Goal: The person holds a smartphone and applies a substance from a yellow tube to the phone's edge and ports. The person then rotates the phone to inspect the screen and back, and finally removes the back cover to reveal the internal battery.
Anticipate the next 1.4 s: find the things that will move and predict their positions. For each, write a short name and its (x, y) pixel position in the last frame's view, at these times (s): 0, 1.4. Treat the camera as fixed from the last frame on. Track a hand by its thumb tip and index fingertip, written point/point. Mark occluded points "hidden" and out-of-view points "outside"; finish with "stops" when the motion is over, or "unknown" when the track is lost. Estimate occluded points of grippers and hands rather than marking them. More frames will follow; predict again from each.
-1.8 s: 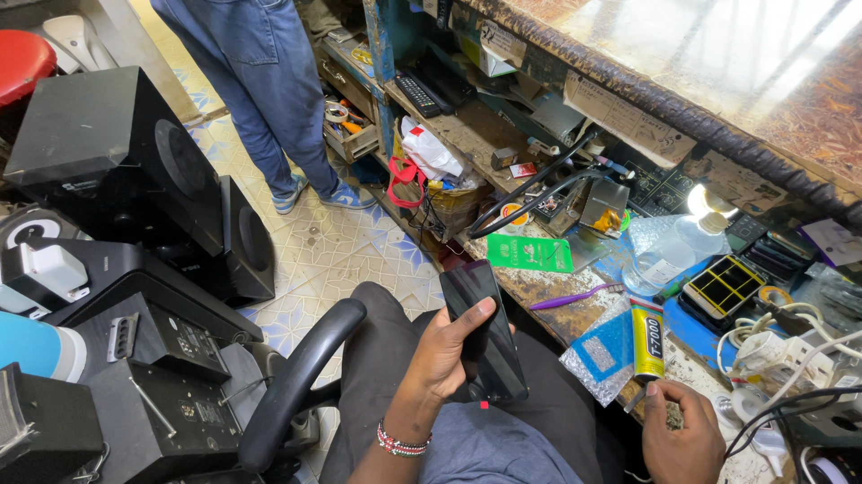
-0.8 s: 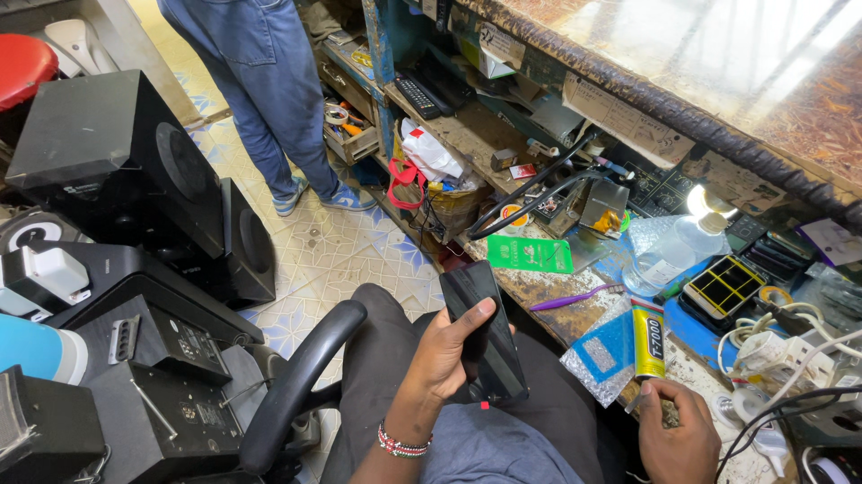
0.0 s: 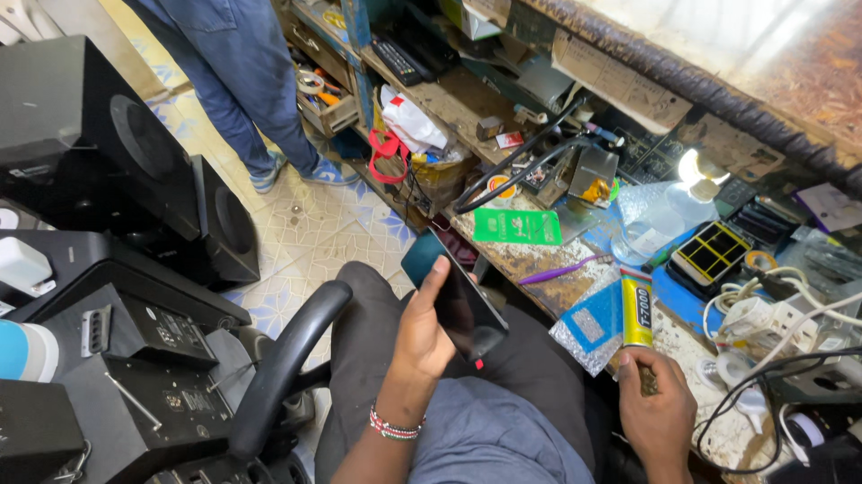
black smartphone: (455, 296) (510, 313)
left hand: (446, 269)/(463, 276) (500, 303)/(507, 293)
right hand: (630, 367)/(627, 362) (548, 381)/(555, 413)

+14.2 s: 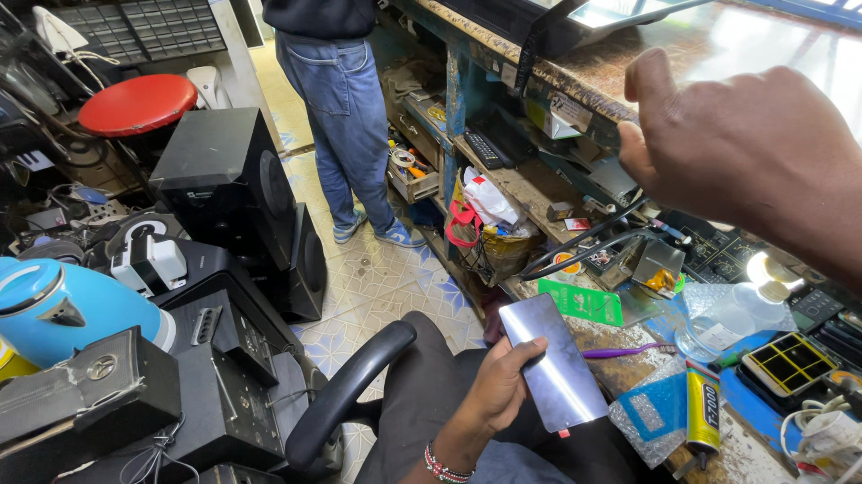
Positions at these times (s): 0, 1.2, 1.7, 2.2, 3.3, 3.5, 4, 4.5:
right hand: (639, 140)/(662, 97) (697, 196)/(753, 119) (694, 183)/(769, 158) (695, 184)/(766, 160) (696, 184)/(766, 161) (697, 184)/(767, 161) (683, 173)/(753, 167) (513, 118)/(515, 70)

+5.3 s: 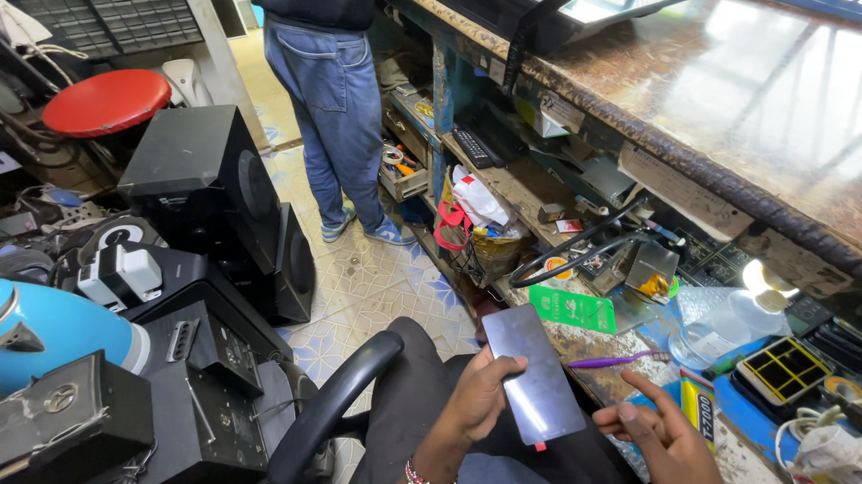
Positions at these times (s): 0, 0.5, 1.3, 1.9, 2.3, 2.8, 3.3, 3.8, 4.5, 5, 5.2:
black smartphone: (533, 374) (557, 411) (567, 423) (566, 425) (569, 434) (569, 438) (568, 440) (617, 392) (582, 391) (564, 412) (561, 414)
left hand: (523, 367)/(524, 352) (550, 404)/(557, 388) (568, 413)/(570, 405) (566, 419)/(564, 407) (573, 429)/(574, 412) (573, 433)/(574, 422) (573, 417)/(584, 424) (580, 437)/(598, 417) (581, 395)/(566, 427) (572, 408)/(565, 395) (573, 411)/(559, 403)
right hand: (627, 408)/(626, 382) (605, 436)/(596, 404) (606, 440)/(581, 442) (599, 434)/(581, 440) (590, 437)/(573, 442) (595, 433)/(572, 425) (602, 432)/(596, 449) (642, 426)/(638, 427) (590, 429)/(592, 416) (582, 442)/(556, 419) (576, 445)/(553, 420)

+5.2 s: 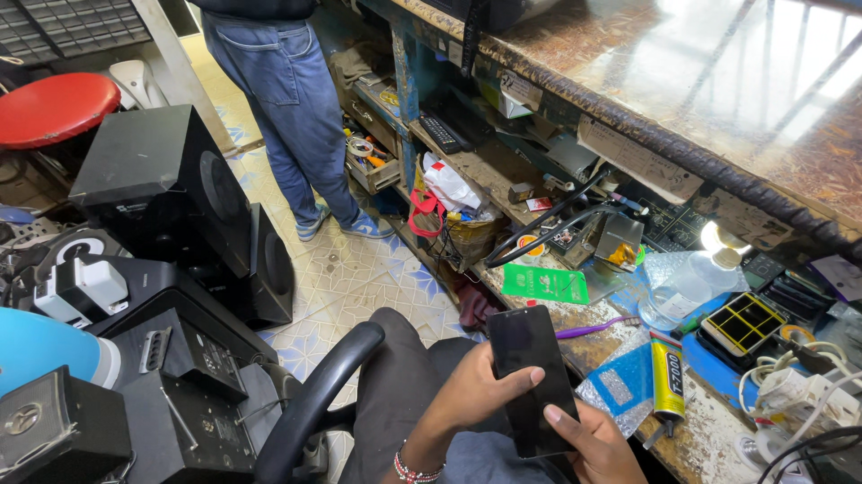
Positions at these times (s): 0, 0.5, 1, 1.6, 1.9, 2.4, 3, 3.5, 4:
black smartphone: (535, 382) (546, 370) (538, 373) (541, 395) (553, 404) (555, 413) (554, 354) (524, 358) (506, 350)
left hand: (543, 377)/(532, 372) (548, 366)/(550, 392) (553, 374)/(570, 386) (549, 408)/(571, 410) (548, 423)/(527, 431) (545, 429)/(515, 437) (538, 374)/(534, 331) (551, 375)/(544, 352) (518, 350)/(535, 333)
right hand: (550, 410)/(529, 389) (556, 402)/(539, 383) (548, 413)/(532, 387) (544, 455)/(542, 465) (546, 463)/(534, 456) (545, 452)/(515, 449) (552, 406)/(551, 390) (540, 417)/(542, 383) (550, 426)/(557, 382)

